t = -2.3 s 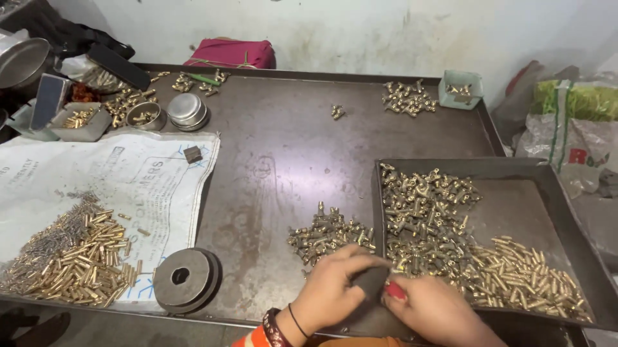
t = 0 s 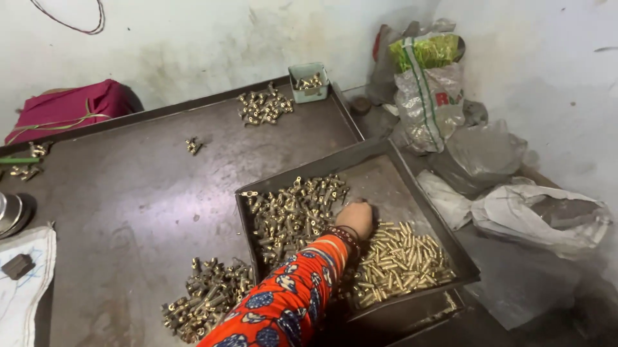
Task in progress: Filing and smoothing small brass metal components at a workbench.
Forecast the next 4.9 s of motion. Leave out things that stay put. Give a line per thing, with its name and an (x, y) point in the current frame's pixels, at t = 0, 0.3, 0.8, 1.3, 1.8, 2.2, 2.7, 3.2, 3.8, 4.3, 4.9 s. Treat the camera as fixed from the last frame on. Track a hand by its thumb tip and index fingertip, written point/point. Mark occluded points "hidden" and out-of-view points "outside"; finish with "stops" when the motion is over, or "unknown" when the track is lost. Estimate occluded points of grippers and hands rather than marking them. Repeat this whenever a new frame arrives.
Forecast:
dark grey metal block: hidden hidden (324, 344) outside (173, 296) (177, 295) (175, 336) (173, 237) (230, 283) (191, 344) (151, 301)
red cloth-wrapped hand tool: hidden hidden (353, 331) (343, 320) (234, 280) (226, 307) (240, 325) (409, 218) (310, 277) outside (237, 276)
small brass fitting: hidden hidden hidden hidden hidden hidden (234, 298) (203, 262) (175, 229) stops
left hand: (368, 220)/(366, 216) (374, 231)/(366, 223) (327, 343)/(336, 331) outside/(249, 346) (171, 302)/(182, 279) (179, 299)/(192, 284) outside/(182, 311) (176, 252)/(178, 232) (232, 293)/(243, 266) (196, 346)/(207, 327) (155, 308)/(158, 287)

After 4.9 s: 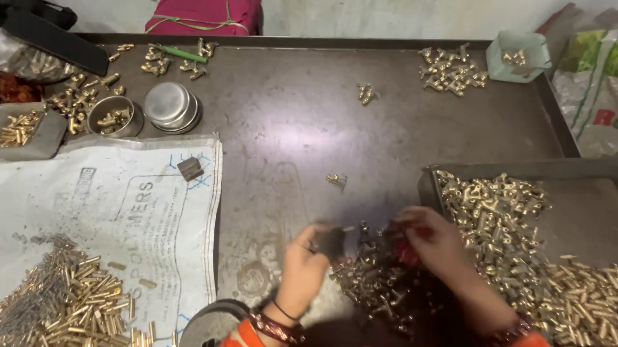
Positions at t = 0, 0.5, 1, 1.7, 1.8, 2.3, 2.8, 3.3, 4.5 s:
dark grey metal block: (330, 243) (341, 249) (366, 241) (434, 236) (434, 257) (393, 270) (328, 213) (334, 232) (332, 175)
red cloth-wrapped hand tool: (409, 246) (400, 247) (459, 261) (492, 263) (472, 273) (436, 294) (433, 229) (379, 220) (591, 254)
small brass fitting: hidden (365, 238) (387, 229) (328, 182) (328, 182) (328, 182) (328, 182) (328, 182) hidden
left hand: (333, 251)/(341, 231) (344, 249)/(354, 234) (366, 244)/(375, 225) (429, 246)/(443, 212) (441, 257)/(449, 237) (399, 261)/(406, 268) (331, 217)/(339, 203) (336, 238)/(347, 221) (328, 186)/(340, 167)
right hand: (407, 229)/(400, 220) (383, 235)/(383, 231) (453, 248)/(452, 241) (484, 243)/(476, 234) (456, 255)/(446, 247) (426, 279)/(428, 263) (427, 235)/(422, 219) (377, 231)/(379, 223) (588, 265)/(603, 254)

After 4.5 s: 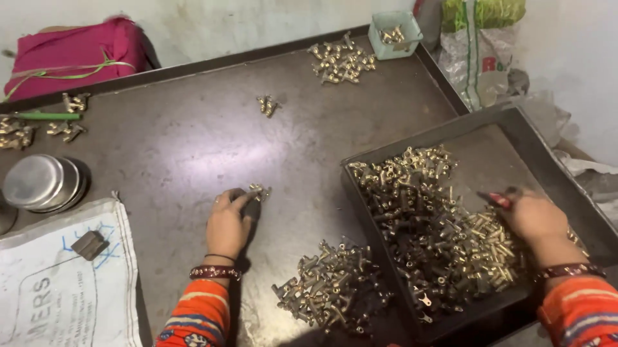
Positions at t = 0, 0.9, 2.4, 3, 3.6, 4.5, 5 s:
dark grey metal block: (247, 207) (297, 318) (305, 293) (225, 203) (335, 310) (310, 320) (237, 302)
red cloth-wrapped hand tool: (499, 200) (319, 329) (349, 286) (480, 204) (459, 208) (337, 330) (352, 284)
left hand: (247, 219)/(253, 196) (298, 314)/(312, 300) (290, 300)/(308, 268) (239, 218)/(233, 196) (339, 309)/(351, 300) (318, 315)/(327, 306) (242, 295)/(247, 286)
right hand: (499, 211)/(508, 197) (323, 316)/(315, 300) (338, 270)/(336, 267) (480, 213)/(490, 207) (453, 209)/(466, 201) (338, 319)/(333, 305) (358, 262)/(351, 256)

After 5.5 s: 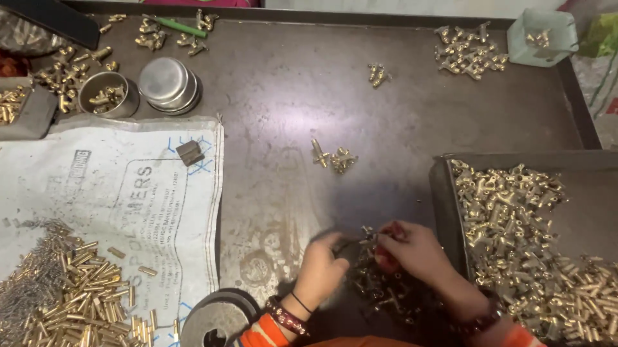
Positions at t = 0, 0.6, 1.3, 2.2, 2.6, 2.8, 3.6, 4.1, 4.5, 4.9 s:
dark grey metal block: (346, 252) (361, 236) (383, 219) (378, 294) (351, 243) (339, 235) (382, 253) (343, 144) (317, 130) (340, 169)
red cloth-wrapped hand tool: (389, 246) (415, 269) (581, 230) (415, 296) (462, 254) (420, 227) (413, 242) (432, 242) (422, 257) (417, 256)
left hand: (346, 256)/(355, 238) (352, 250)/(368, 233) (377, 235)/(387, 209) (386, 293)/(400, 284) (361, 251)/(371, 238) (341, 241)/(352, 219) (372, 262)/(381, 235) (339, 149)/(346, 131) (315, 124)/(323, 120) (335, 140)/(334, 134)
right hand: (381, 236)/(377, 237) (406, 258)/(402, 249) (575, 232)/(587, 235) (402, 297)/(407, 276) (455, 240)/(451, 238) (418, 231)/(414, 220) (399, 243)/(394, 241) (420, 242)/(413, 233) (405, 261)/(405, 255) (403, 261)/(403, 253)

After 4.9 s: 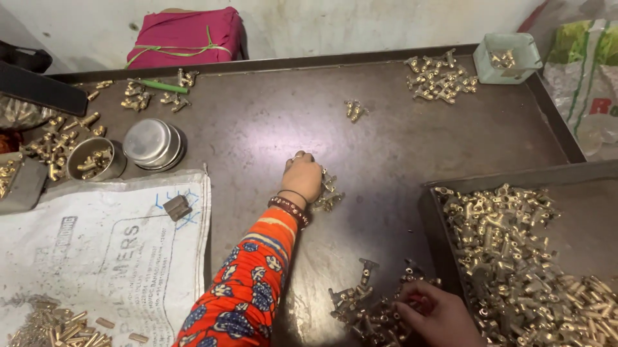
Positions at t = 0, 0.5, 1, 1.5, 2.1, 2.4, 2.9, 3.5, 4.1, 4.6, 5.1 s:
dark grey metal block: (322, 221) (370, 297) (290, 191) (363, 285) (304, 182) (398, 275) outside outside (310, 277) (333, 294) (365, 305)
red cloth-wrapped hand tool: (416, 301) (413, 294) (431, 292) (402, 289) (545, 310) (556, 264) outside outside (367, 272) (401, 302) (408, 310)
left hand: (316, 184)/(315, 178) (380, 299)/(385, 287) (295, 197)/(303, 189) (373, 279)/(371, 253) (306, 185)/(308, 173) (390, 276)/(408, 260) outside/(428, 345) outside (311, 278)/(319, 257) (330, 304)/(345, 279) (356, 311)/(371, 280)
right hand: (402, 308)/(401, 298) (401, 296)/(400, 286) (417, 291)/(413, 283) (389, 277)/(389, 260) (544, 310)/(544, 298) (562, 270)/(555, 261) outside/(457, 330) outside (364, 275)/(368, 266) (383, 301)/(386, 284) (397, 313)/(397, 296)

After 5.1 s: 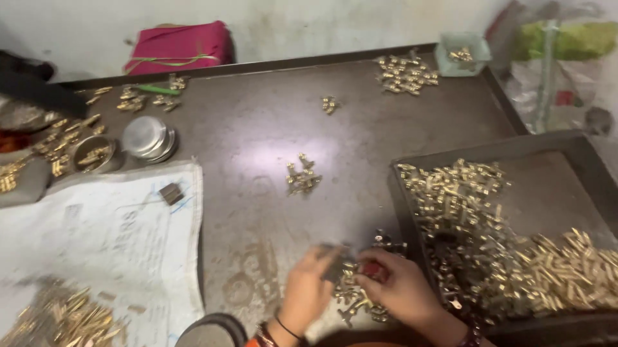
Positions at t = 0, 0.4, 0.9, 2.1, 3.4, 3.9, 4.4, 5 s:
dark grey metal block: (333, 265) (287, 195) (375, 277) (348, 305) (351, 293) (289, 204) (352, 230) (380, 268)
red cloth-wrapped hand tool: (374, 271) (546, 238) (463, 258) (388, 309) (392, 276) (394, 334) (558, 237) (444, 261)
left hand: (326, 272)/(338, 243) (286, 203)/(290, 184) (376, 282)/(389, 260) (356, 301)/(367, 294) (349, 294)/(354, 273) (289, 208)/(288, 192) (341, 238)/(348, 208) (379, 278)/(396, 259)
right hand: (364, 273)/(365, 260) (536, 241)/(536, 232) (452, 258)/(456, 245) (398, 316)/(377, 291) (377, 279)/(377, 282) outside/(375, 338) (556, 233)/(569, 231) (448, 268)/(442, 247)

